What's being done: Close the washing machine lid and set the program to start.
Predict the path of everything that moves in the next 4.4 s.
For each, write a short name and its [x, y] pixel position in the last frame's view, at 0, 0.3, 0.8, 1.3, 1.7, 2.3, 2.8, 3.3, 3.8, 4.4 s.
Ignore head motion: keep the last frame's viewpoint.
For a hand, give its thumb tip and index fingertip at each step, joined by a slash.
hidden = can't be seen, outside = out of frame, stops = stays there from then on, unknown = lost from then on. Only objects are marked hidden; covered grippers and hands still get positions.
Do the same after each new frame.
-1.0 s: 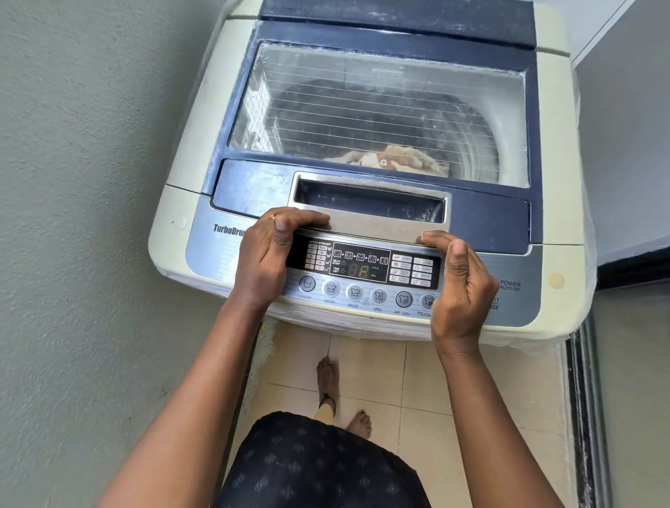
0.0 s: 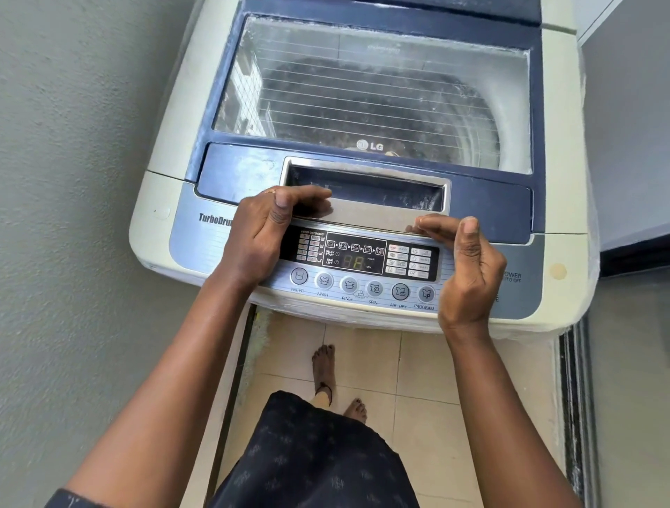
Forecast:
left hand: [283, 180]/[324, 186] [280, 182]/[322, 187] [277, 185]/[323, 192] [277, 182]/[322, 195] [280, 183]/[323, 199] stops
right hand: [475, 217]/[426, 220] [479, 216]/[424, 219] [474, 217]/[424, 216] [473, 216]/[423, 218] [445, 222]/[416, 225] [441, 218]/[419, 221] [451, 219]/[419, 223] stops

